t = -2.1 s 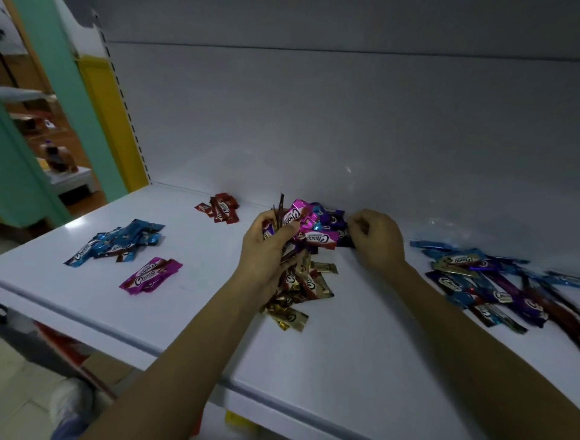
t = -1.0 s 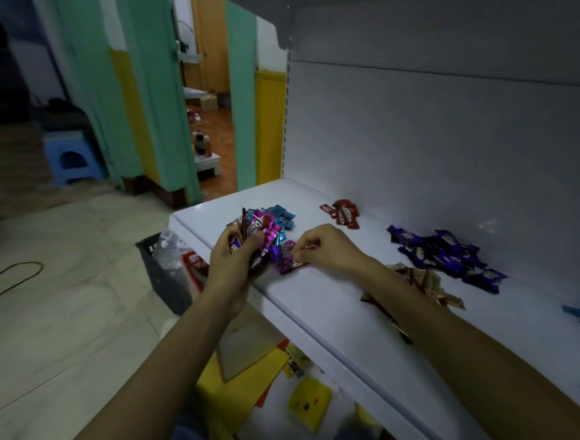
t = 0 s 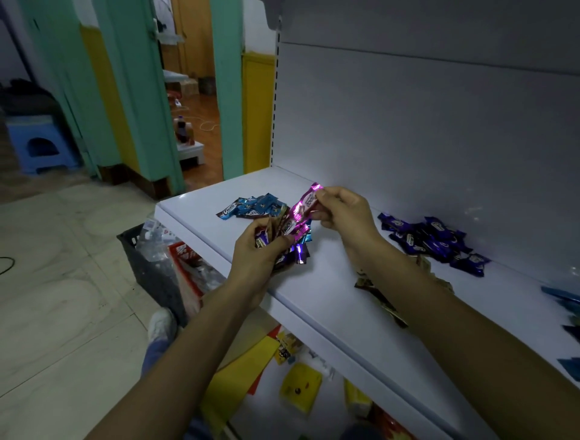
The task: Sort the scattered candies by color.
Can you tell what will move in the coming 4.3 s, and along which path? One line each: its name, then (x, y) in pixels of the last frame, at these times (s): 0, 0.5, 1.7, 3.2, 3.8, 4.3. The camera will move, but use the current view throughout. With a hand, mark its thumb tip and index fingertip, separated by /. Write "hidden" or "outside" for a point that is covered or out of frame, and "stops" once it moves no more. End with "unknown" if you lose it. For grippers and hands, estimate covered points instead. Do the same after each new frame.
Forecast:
first handful of mixed candies: (283, 241) (268, 237) (281, 234) (252, 205) (232, 200) (233, 202)
pink candy packet: (304, 207) (307, 257) stops
pink candy packet: hidden (283, 219) (293, 221) (289, 254) stops
blue candy packet: hidden hidden (303, 238) (311, 191) hidden hidden
blue candy packet: hidden hidden hidden (270, 202) (256, 198) (252, 201)
left hand: (292, 235)/(285, 220) (277, 235)/(269, 222) (293, 227)/(281, 216) (260, 201)/(253, 191) (238, 196)/(231, 182) (240, 193)/(229, 181)
right hand: (319, 192)/(314, 194) (307, 226)/(313, 230) (295, 217)/(297, 216) (318, 185)/(319, 190) (256, 206)/(261, 202) (247, 193)/(248, 194)

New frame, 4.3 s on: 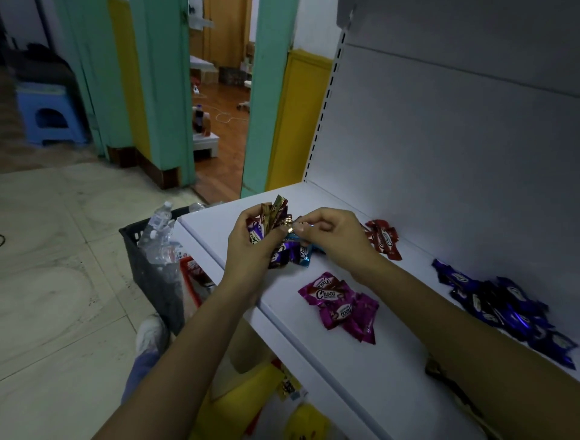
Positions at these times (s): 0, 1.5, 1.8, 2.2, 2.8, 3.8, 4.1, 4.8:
first handful of mixed candies: (275, 234) (488, 306) (518, 357) (524, 373) (516, 386) (534, 373) (560, 384) (569, 350)
gold candy packet: hidden (539, 306) outside outside hidden hidden hidden hidden
gold and red candy packet: hidden (505, 285) (535, 331) (550, 356) (542, 409) (561, 430) stops
purple candy packet: hidden hidden hidden hidden hidden (551, 354) outside outside
left hand: (287, 225)/(273, 207) (502, 296)/(499, 288) (532, 334)/(532, 336) (542, 362)/(543, 361) (543, 380)/(538, 364) (562, 359)/(565, 338) (574, 371)/outside outside
right hand: (295, 225)/(295, 226) (535, 285)/(535, 290) outside outside (556, 399)/(566, 391) outside outside outside

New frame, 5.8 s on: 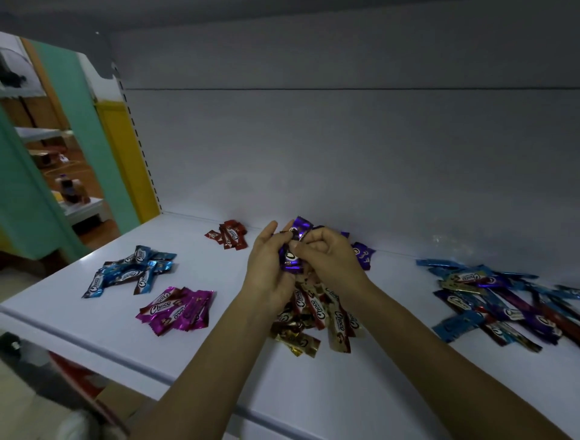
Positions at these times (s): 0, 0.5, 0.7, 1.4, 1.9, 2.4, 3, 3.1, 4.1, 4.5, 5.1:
first handful of mixed candies: (292, 249) (329, 249) (333, 239) (332, 254) (333, 240) hidden hidden hidden hidden hidden hidden
purple candy packet: (292, 257) (335, 252) (383, 242) (390, 268) hidden hidden hidden hidden hidden hidden hidden
purple candy packet: (300, 228) (332, 226) (337, 228) (387, 239) hidden hidden hidden hidden hidden hidden hidden
purple candy packet: hidden hidden hidden hidden (341, 238) (362, 250) (356, 256) (356, 256) hidden hidden hidden
pile of mixed candies: (498, 301) (498, 301) (498, 301) (498, 301) (498, 301) (498, 301) (498, 301) (498, 301) (520, 307) (541, 318) (550, 315)
left hand: (292, 232)/(283, 222) (337, 233)/(336, 239) (337, 233)/(338, 237) (339, 248)/(342, 236) (339, 230)/(343, 224) (344, 289)/(333, 280) (294, 268)/(298, 269) (296, 277)/(304, 280) (536, 340)/(496, 279) (578, 360)/(539, 291) outside/(514, 272)
right hand: (291, 242)/(296, 241) (337, 238)/(336, 238) (387, 241)/(383, 241) (386, 241)/(385, 237) (347, 240)/(340, 244) (366, 250)/(374, 253) (348, 287)/(342, 281) (331, 307)/(330, 282) (574, 319)/outside (568, 329)/outside (565, 330)/(571, 329)

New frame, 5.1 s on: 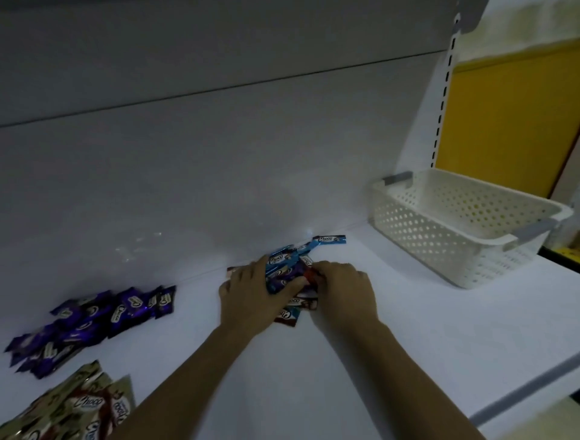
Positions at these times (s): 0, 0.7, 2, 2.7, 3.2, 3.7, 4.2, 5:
pile of mixed candies: (292, 277) (296, 277) (266, 299) stops
second handful of mixed candies: hidden (287, 265) outside outside outside outside outside outside
gold candy packet: hidden hidden outside outside outside outside (17, 425) hidden
left hand: (302, 279)/(268, 251) (297, 276)/(290, 259) outside outside outside outside outside outside
right hand: (304, 284)/(310, 278) (320, 262)/(308, 259) outside outside outside outside (26, 419)/(29, 417) outside

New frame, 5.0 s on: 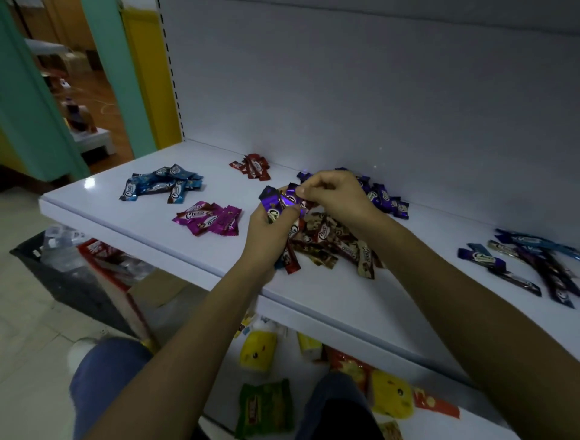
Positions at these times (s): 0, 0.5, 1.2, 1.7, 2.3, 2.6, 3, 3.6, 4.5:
second handful of mixed candies: (283, 218) (282, 217) (283, 217) (286, 218) (290, 222) (293, 220) (294, 228) (296, 225) (363, 186)
purple candy packet: (291, 196) (339, 171) (346, 175) hidden hidden hidden hidden hidden hidden
purple candy packet: hidden (274, 199) (279, 199) (283, 191) (377, 199) hidden hidden hidden hidden
purple candy packet: hidden hidden hidden (270, 207) (272, 208) (278, 207) (289, 198) (355, 175) hidden
purple candy packet: hidden hidden hidden hidden hidden hidden hidden (285, 185) (386, 190)
blue candy packet: hidden hidden hidden hidden hidden hidden hidden (312, 229) (375, 195)
left hand: (298, 204)/(300, 195) (292, 205)/(298, 196) (295, 201)/(296, 204) (297, 205)/(301, 202) (297, 207)/(300, 201) (301, 208)/(304, 203) (307, 209)/(309, 204) (294, 199)/(301, 203) (369, 164)/(369, 169)
right hand: (297, 192)/(297, 192) (346, 166)/(345, 168) (354, 174)/(362, 181) (289, 181)/(282, 184) (382, 193)/(383, 189) (354, 175)/(357, 179) (288, 180)/(286, 184) (372, 171)/(366, 175) (393, 185)/(390, 191)

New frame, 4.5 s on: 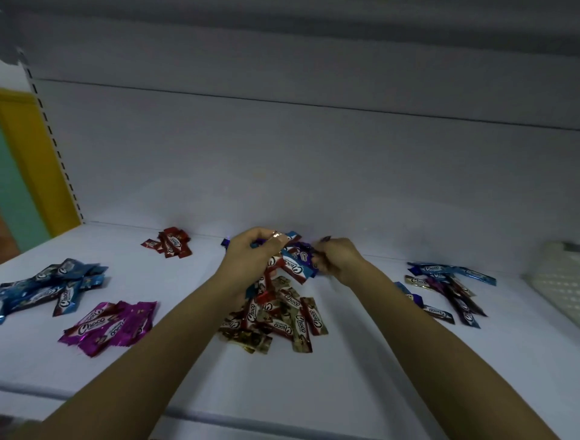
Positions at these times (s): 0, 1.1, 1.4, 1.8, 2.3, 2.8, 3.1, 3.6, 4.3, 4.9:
second handful of mixed candies: (283, 257) (97, 280) outside outside outside outside outside (13, 271) (51, 253) (61, 248)
blue candy packet: (295, 264) (134, 245) (35, 254) (22, 278) hidden hidden hidden hidden hidden hidden
blue candy packet: hidden (92, 264) outside outside (45, 285) hidden hidden hidden hidden hidden
red candy packet: hidden (111, 299) outside outside outside outside outside (7, 254) (106, 253) (170, 241)
blue candy packet: hidden hidden hidden hidden hidden hidden outside (20, 269) (57, 248) (70, 246)
left hand: (284, 235)/(285, 239) (101, 261)/(92, 262) outside outside outside outside/(1, 243) outside/(20, 251) (7, 265)/(25, 257) (58, 248)/(68, 253) (64, 244)/(73, 244)
right hand: (313, 244)/(312, 249) (133, 243)/(133, 248) (40, 254)/(39, 256) (1, 260)/(33, 269) (33, 280)/(51, 282) outside (3, 261)/outside (11, 259)/(12, 253) (119, 248)/(122, 249) (175, 234)/(185, 237)

